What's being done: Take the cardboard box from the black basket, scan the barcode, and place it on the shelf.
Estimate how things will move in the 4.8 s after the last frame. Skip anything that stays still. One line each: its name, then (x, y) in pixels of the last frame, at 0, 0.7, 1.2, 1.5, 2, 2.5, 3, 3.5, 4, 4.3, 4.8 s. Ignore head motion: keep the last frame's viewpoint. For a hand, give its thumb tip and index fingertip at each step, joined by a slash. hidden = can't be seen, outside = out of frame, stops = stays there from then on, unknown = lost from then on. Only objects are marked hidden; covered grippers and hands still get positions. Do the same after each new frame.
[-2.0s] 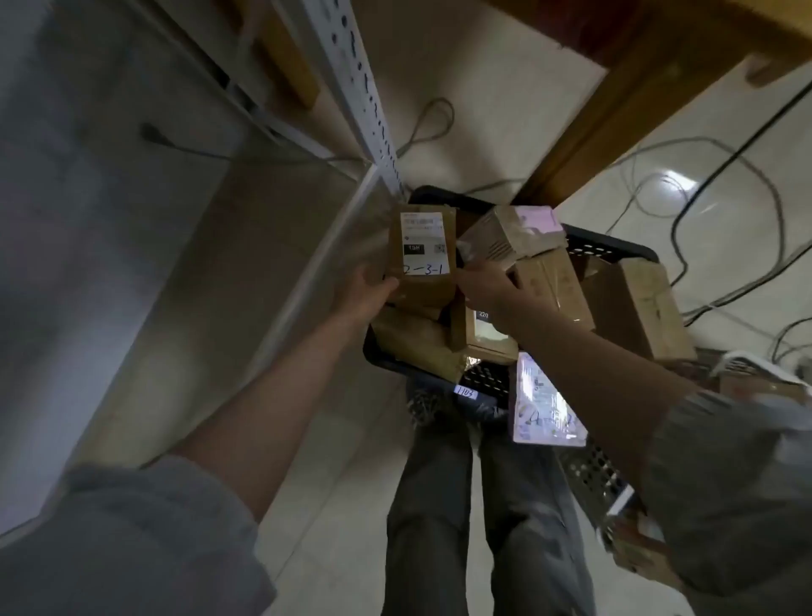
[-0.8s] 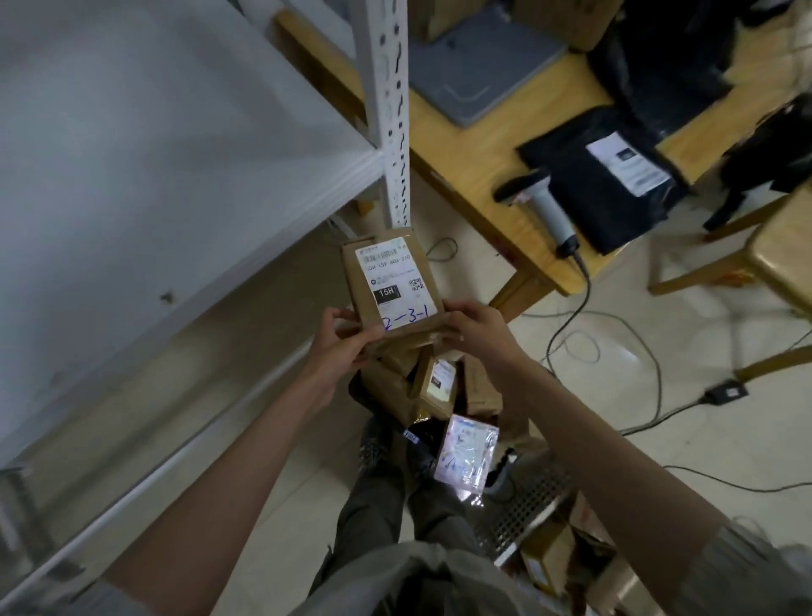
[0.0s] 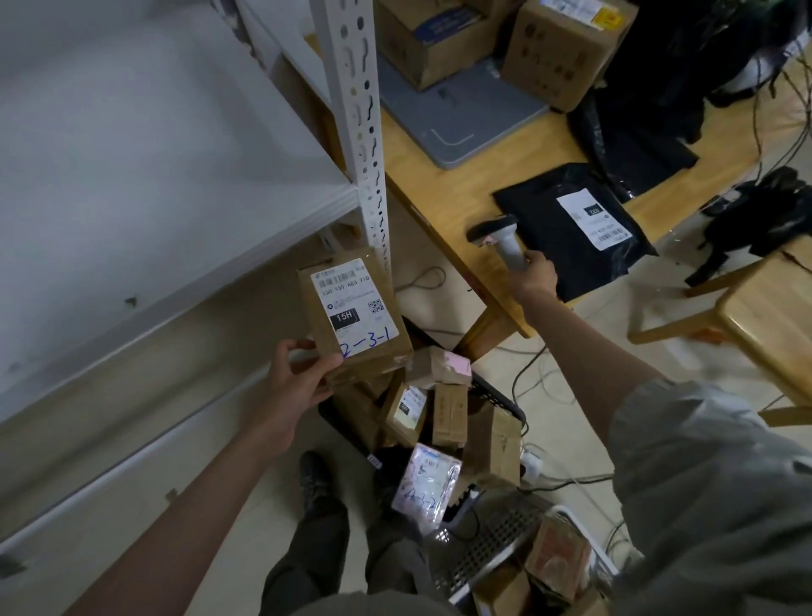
brown cardboard box marked 2-3-1: (355, 315) (316, 326) (212, 398) (73, 468) outside outside outside outside outside outside outside
corded handheld barcode scanner: (502, 241) (473, 263) (324, 350) (101, 518) outside outside outside outside outside hidden outside
left hand: (340, 354)/(318, 343) (297, 370)/(277, 360) (184, 473)/(154, 461) (30, 589)/(0, 566) outside outside outside outside outside outside outside
right hand: (512, 269)/(525, 251) (478, 304)/(495, 284) (329, 384)/(353, 353) (146, 527)/(145, 491) outside outside outside outside outside outside outside

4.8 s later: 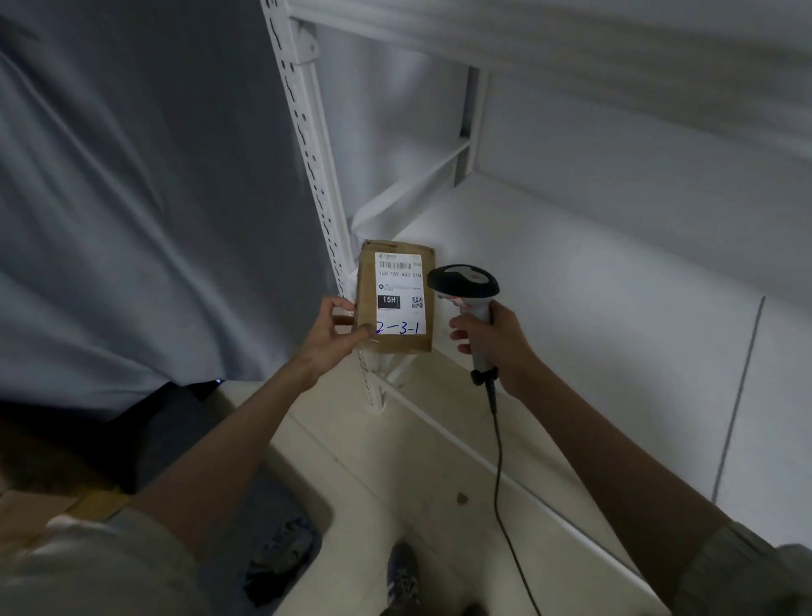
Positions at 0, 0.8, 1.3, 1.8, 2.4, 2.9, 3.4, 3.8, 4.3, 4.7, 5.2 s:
brown cardboard box marked 2-3-1: (396, 296) (399, 257) (392, 250) stops
corded handheld barcode scanner: (471, 304) (438, 271) (422, 268) (421, 266) (455, 275) (588, 431) outside outside outside outside outside
left hand: (372, 328)/(353, 312) (371, 259)/(369, 259) (367, 261)/(349, 262) (373, 265)/(354, 261) (387, 271)/(369, 272) (518, 403)/(506, 400) outside outside outside outside outside
right hand: (457, 321)/(458, 308) (423, 288)/(420, 275) (406, 284)/(403, 274) (407, 281)/(405, 272) (440, 287)/(437, 280) (572, 431)/(562, 425) outside outside outside outside outside

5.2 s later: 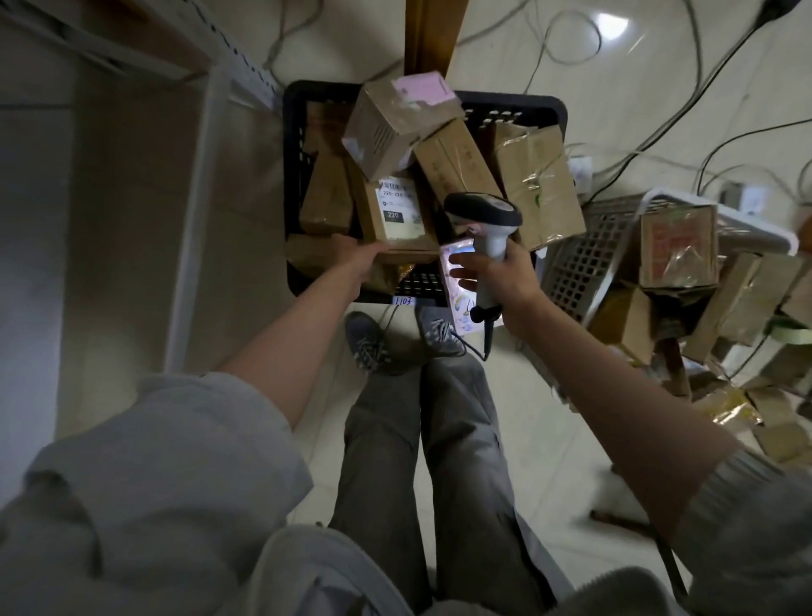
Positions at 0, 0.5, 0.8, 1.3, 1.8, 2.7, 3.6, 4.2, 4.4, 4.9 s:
corded handheld barcode scanner: (487, 231) (488, 218) (494, 218) (404, 325) outside hidden hidden hidden hidden outside
flat cardboard box with 220 label: (396, 212) (389, 233) (380, 264) (291, 377) outside hidden hidden outside outside outside
left hand: (395, 243)/(369, 241) (381, 251)/(356, 248) (368, 278)/(342, 281) (259, 447)/(268, 440) outside unknown
right hand: (459, 261)/(467, 247) (456, 257)/(462, 241) (461, 269)/(467, 246) (383, 408)/(378, 367) outside unknown

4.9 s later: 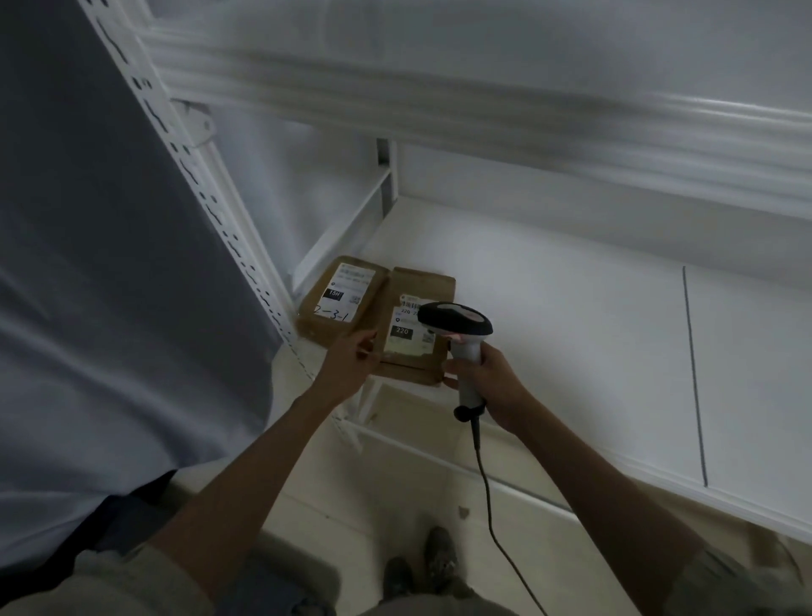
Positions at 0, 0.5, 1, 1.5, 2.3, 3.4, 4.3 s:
corded handheld barcode scanner: (462, 338) (437, 333) (449, 337) (676, 506) outside outside outside
left hand: (381, 350)/(377, 331) (381, 354)/(364, 318) (383, 359)/(359, 309) (561, 465)/(578, 454) outside outside outside
right hand: (443, 367)/(444, 349) (421, 362)/(422, 342) (432, 363)/(434, 345) (632, 517)/(647, 501) outside outside outside

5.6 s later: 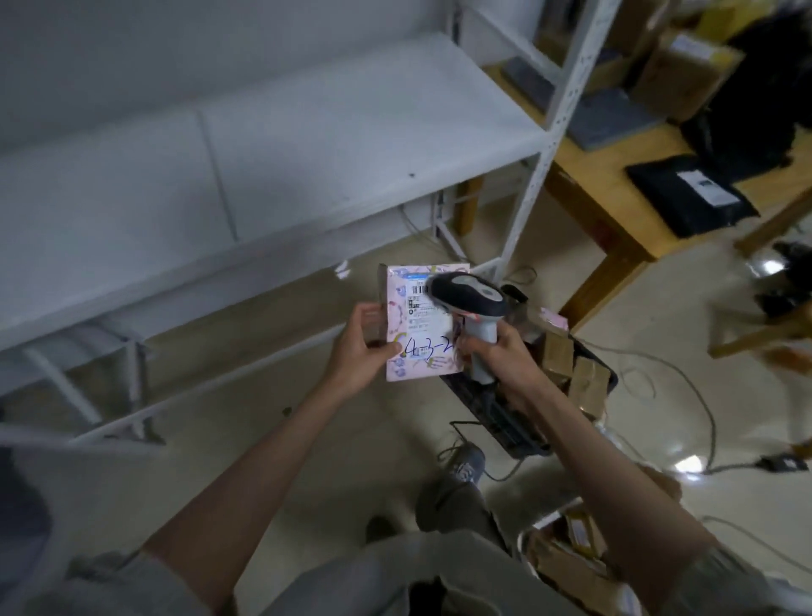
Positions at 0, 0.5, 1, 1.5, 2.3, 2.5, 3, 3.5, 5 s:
corded handheld barcode scanner: (473, 312) (341, 230) (238, 224) (236, 152) (9, 224) (10, 230) (16, 244) (7, 237) (181, 232)
pink patterned box: (425, 321) (213, 271) (136, 244) (99, 255) outside outside outside outside outside
left hand: (399, 346)/(382, 314) (218, 310)/(158, 292) (168, 290)/(83, 280) (111, 303)/(28, 291) outside outside outside outside (124, 229)/(118, 209)
right hand: (462, 347)/(460, 333) (341, 278)/(331, 258) (260, 275)/(238, 251) (239, 205)/(212, 176) (12, 264)/outside outside/(4, 254) (17, 276)/(11, 265) (8, 272)/(2, 259) (173, 263)/(170, 249)

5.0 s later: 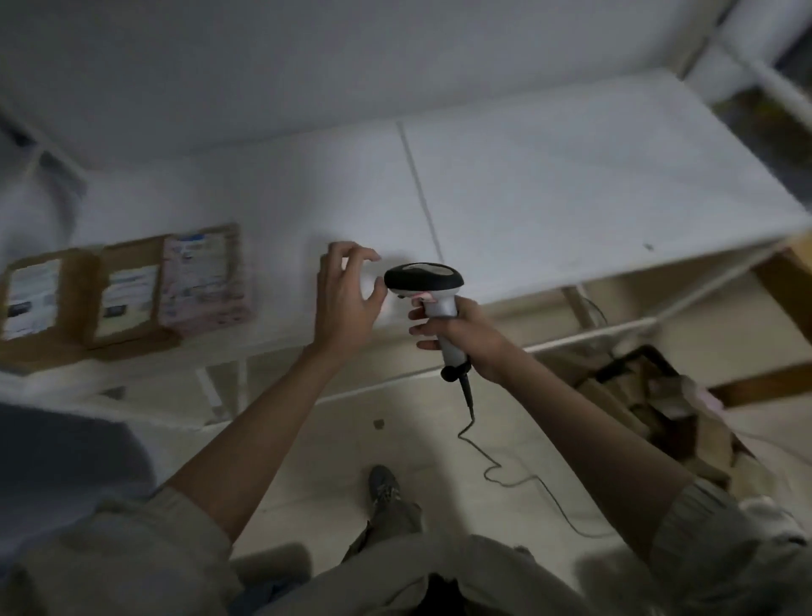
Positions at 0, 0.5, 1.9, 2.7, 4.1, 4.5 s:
corded handheld barcode scanner: (433, 297) (781, 475) (721, 457) (670, 435) outside (724, 414)
long cardboard box marked 2-3-2: (615, 409) (615, 409) (615, 409) (619, 409) (721, 398) (629, 428)
left hand: (375, 284)/(375, 263) (664, 456)/(671, 440) (644, 420)/(634, 411) (608, 390)/(587, 380) (675, 410)/(638, 395) (584, 477)/(545, 441)
right hand: (422, 331)/(414, 311) (745, 496)/(749, 474) (706, 462)/(706, 458) (652, 436)/(656, 433) (805, 438)/(798, 422) (724, 454)/(719, 437)

